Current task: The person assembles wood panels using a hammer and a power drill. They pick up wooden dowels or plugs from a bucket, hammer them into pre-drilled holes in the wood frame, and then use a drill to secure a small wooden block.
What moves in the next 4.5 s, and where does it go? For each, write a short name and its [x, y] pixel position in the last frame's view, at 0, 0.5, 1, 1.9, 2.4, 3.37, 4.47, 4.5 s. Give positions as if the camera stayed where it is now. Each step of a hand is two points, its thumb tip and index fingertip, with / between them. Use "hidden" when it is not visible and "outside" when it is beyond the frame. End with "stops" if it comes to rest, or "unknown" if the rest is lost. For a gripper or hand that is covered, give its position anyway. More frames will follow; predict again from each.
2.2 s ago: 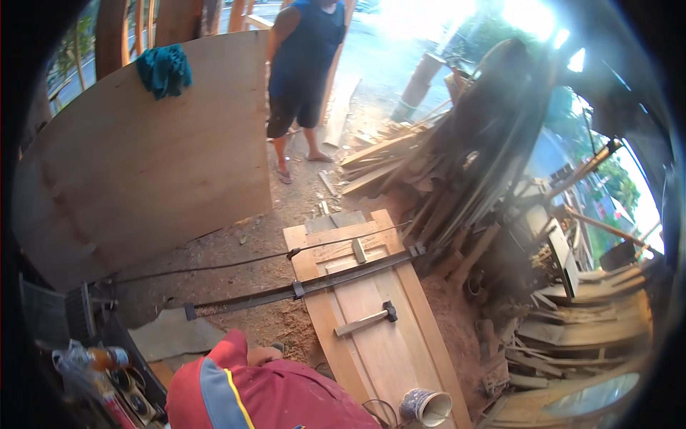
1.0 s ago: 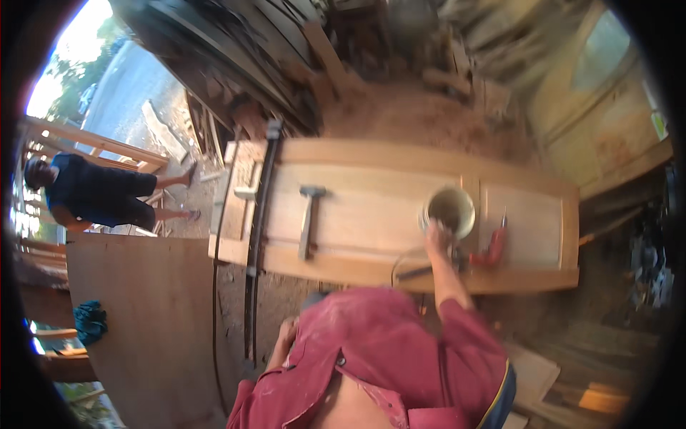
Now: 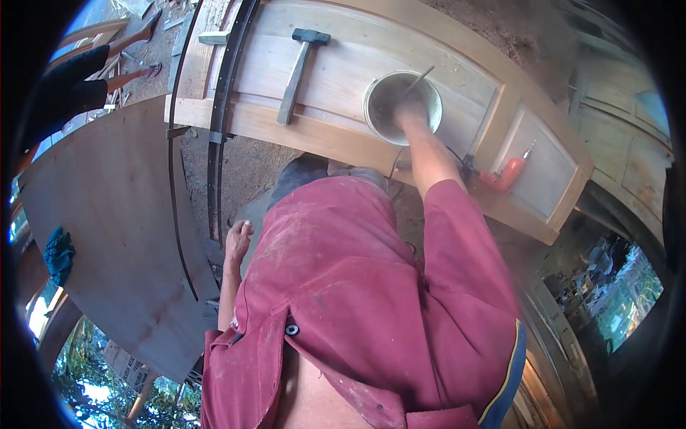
handful of wooden dowels and shavings: hidden hidden [399, 116] [403, 125] [406, 124] [409, 122] stops
few wooden dowel pegs: hidden hidden hidden hidden [389, 129] [372, 116] [395, 133] [398, 133]
left hand: [247, 220]/[248, 221] [263, 218]/[265, 223] [339, 133]/[341, 132] [388, 127]/[383, 120] [382, 128]/[383, 119] [375, 127]/[369, 116] [395, 137]/[391, 132] [396, 139]/[392, 133]
right hand: [400, 104]/[402, 100] [394, 110]/[398, 105] [401, 116]/[397, 113] [421, 120]/[397, 112] [418, 122]/[397, 113] [421, 109]/[398, 111] [407, 121]/[405, 102] [406, 121]/[404, 103]

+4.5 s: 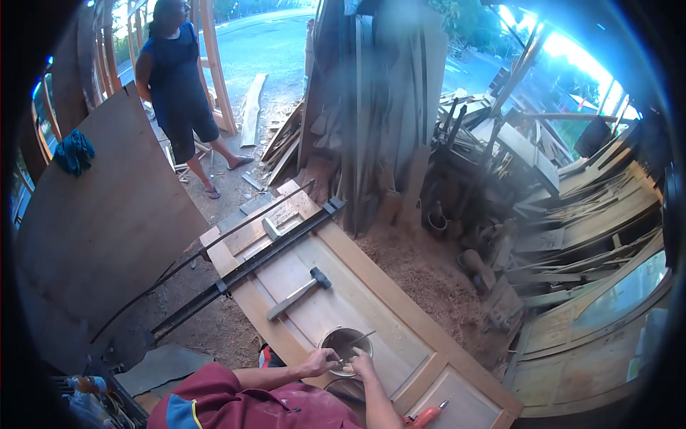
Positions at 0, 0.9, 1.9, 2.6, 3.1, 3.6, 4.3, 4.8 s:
few wooden dowel pegs: [340, 361] [328, 363] [322, 363] [320, 358] [308, 343] [302, 354] [307, 348] [304, 348]
left hand: [337, 364]/[336, 360] [329, 362]/[330, 364] [322, 363]/[323, 366] [317, 359]/[318, 360] [306, 347]/[307, 345] [300, 357]/[301, 355] [305, 351]/[305, 349] [302, 351]/[303, 349]
right hand: [349, 359]/[353, 347] [350, 355]/[352, 348] [353, 354]/[352, 350] [363, 351]/[353, 347] [358, 357]/[359, 350] [359, 355]/[358, 347] [372, 356]/[367, 346] outside

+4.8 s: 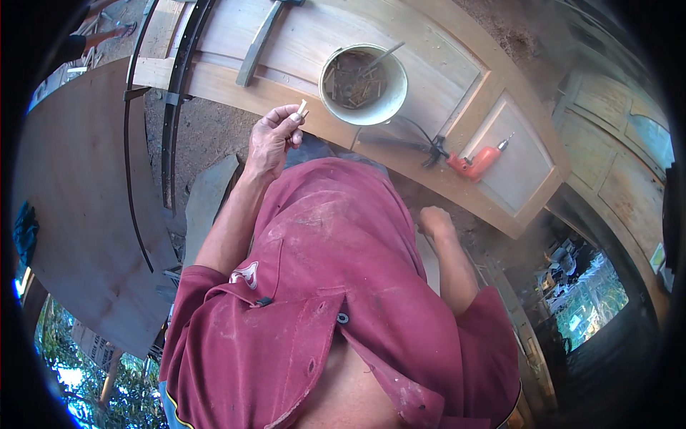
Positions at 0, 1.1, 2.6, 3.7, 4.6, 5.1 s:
few wooden dowel pegs: [301, 108] [285, 133] [342, 100] [354, 91] [346, 87] [349, 92]
left hand: [299, 115]/[300, 109] [282, 140]/[285, 134] [346, 100]/[346, 96] [355, 92]/[355, 90] [339, 91]/[340, 89] [342, 96]/[342, 94]
right hand: [423, 220]/[427, 221] [360, 88]/[371, 90] [389, 86]/[373, 78] [378, 97]/[364, 86] [391, 93]/[371, 71] [390, 93]/[372, 69]

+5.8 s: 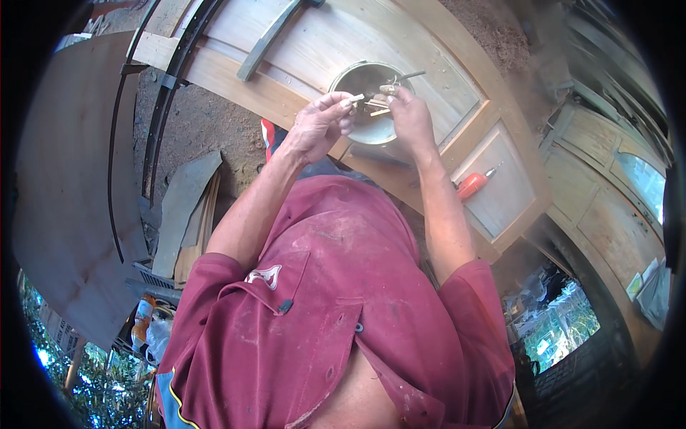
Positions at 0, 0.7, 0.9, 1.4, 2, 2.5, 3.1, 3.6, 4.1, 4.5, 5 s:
left hand: [347, 101]/[353, 100] [355, 105]/[353, 105] [354, 104]/[352, 106] [364, 107]/[361, 102] [366, 102]/[362, 95] [374, 88]/[376, 89] [315, 97]/[314, 98] [334, 108]/[332, 106] [299, 129]/[300, 123] [292, 135]/[292, 127] [317, 119]/[317, 114]
right hand: [387, 98]/[379, 89] [385, 106]/[382, 99] [388, 103]/[386, 95] [376, 110]/[372, 103] [378, 106]/[374, 98] [393, 101]/[390, 92] [372, 92]/[377, 92] [375, 114]/[373, 109] [377, 105]/[379, 101] [361, 104]/[366, 100] [368, 115]/[372, 112]

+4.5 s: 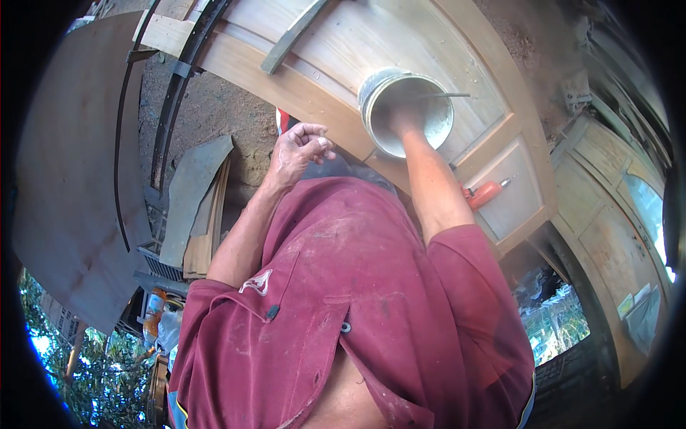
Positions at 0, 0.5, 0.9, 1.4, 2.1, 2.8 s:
few wooden dowel pegs: hidden hidden [390, 137] [392, 137] [387, 120] [394, 116]
left hand: [325, 143]/[325, 133] [355, 130]/[354, 123] [391, 129]/[388, 120] [393, 147]/[388, 128] [388, 128]/[380, 114] [390, 119]/[384, 103]
right hand: [391, 108]/[395, 102] [403, 126]/[406, 122] [396, 140]/[397, 139] [397, 155]/[399, 151] [395, 142]/[390, 143] [399, 143]/[395, 142]

